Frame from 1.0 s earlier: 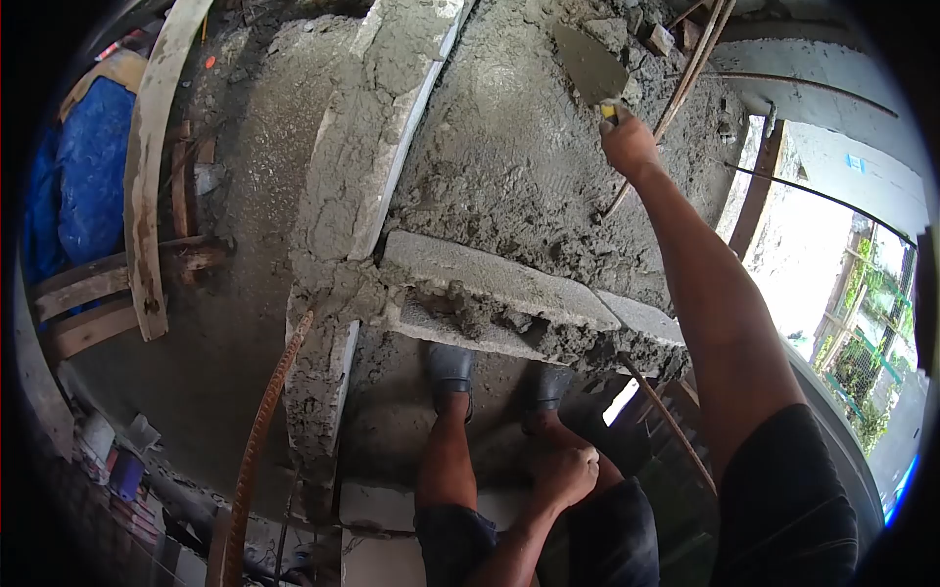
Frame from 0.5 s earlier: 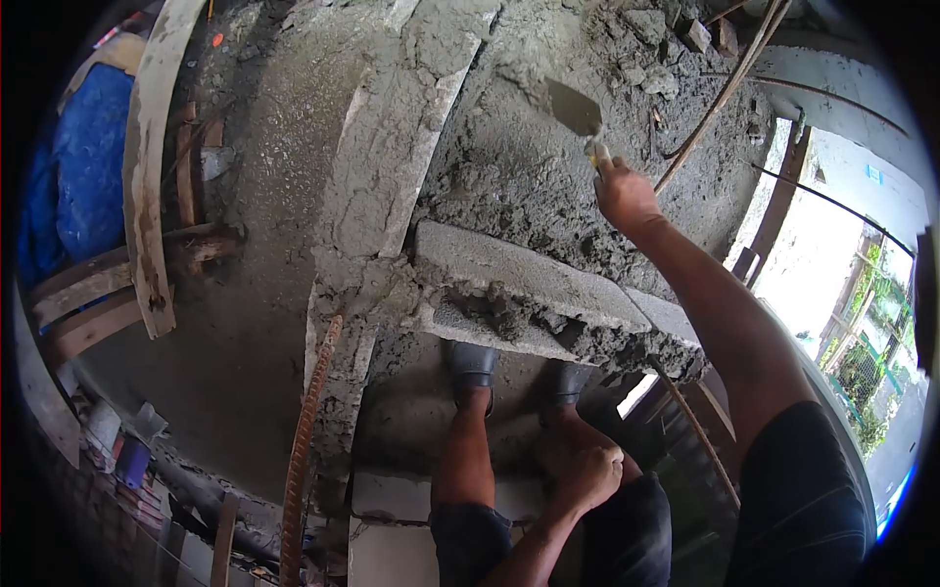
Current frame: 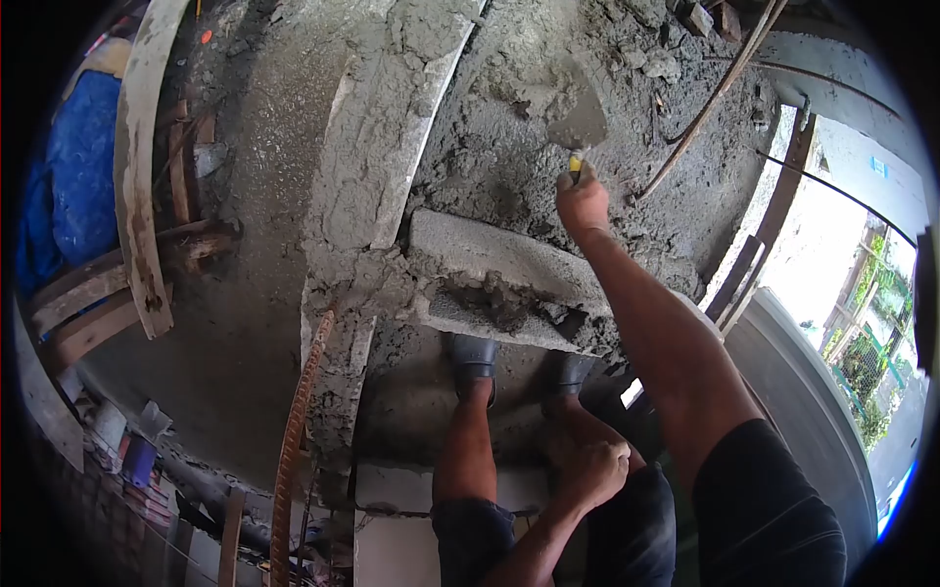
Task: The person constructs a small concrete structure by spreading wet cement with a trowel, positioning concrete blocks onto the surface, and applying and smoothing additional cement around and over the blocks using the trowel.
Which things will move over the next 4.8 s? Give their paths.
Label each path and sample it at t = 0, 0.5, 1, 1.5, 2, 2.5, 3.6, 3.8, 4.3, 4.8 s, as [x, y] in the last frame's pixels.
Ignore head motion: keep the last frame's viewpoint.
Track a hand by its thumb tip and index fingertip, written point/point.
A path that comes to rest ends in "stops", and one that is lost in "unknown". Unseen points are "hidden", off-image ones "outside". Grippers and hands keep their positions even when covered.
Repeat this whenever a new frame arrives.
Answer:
steel trowel with yellow handle: [579, 126] [536, 126] [657, 301] [646, 399] [635, 407] [668, 432] [567, 399] [538, 410] [487, 424] [540, 446]
left hand: [624, 456]/[622, 454] [614, 447]/[613, 446] [532, 561]/[489, 536] [546, 561]/[494, 550] [507, 554]/[466, 546] [493, 559]/[459, 549] stops
right hand: [563, 174]/[578, 164] [525, 162]/[528, 163] [646, 375]/[639, 348] [644, 466]/[657, 437] [622, 457]/[627, 442] [626, 458]/[634, 447] [517, 419]/[526, 409] [493, 434]/[509, 417] [472, 460]/[495, 436] [554, 491]/[568, 465]

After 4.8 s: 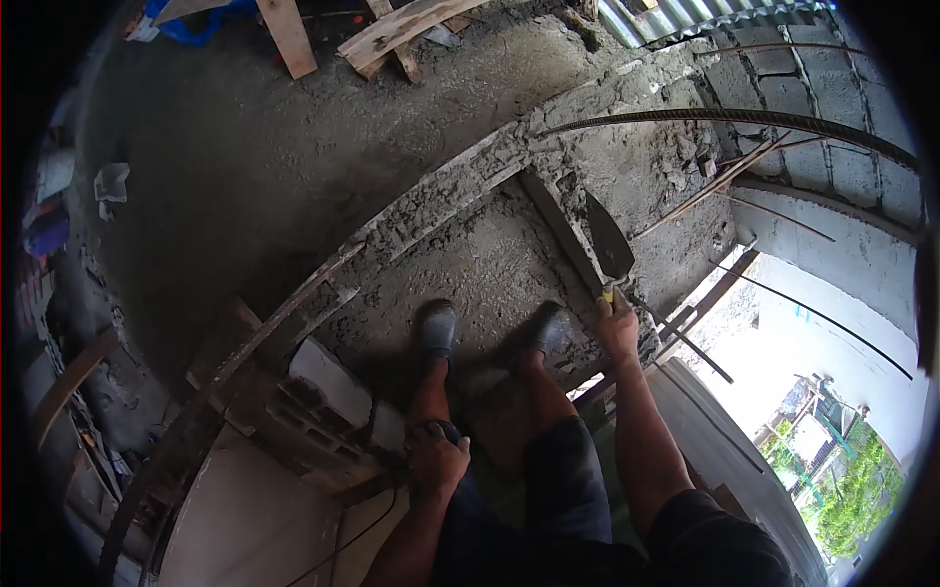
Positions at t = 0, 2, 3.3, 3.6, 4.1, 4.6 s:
steel trowel with yellow handle: [611, 251] [490, 260] [601, 252] [598, 213] [603, 291] [568, 214]
left hand: [463, 440]/[431, 428] [519, 401]/[513, 399] [479, 455]/[447, 439] [474, 453]/[442, 435] stops
right hand: [602, 299]/[610, 289] [488, 289]/[486, 297] [574, 272]/[571, 279] [579, 247]/[581, 253] [596, 313]/[592, 326] [563, 243]/[560, 257]

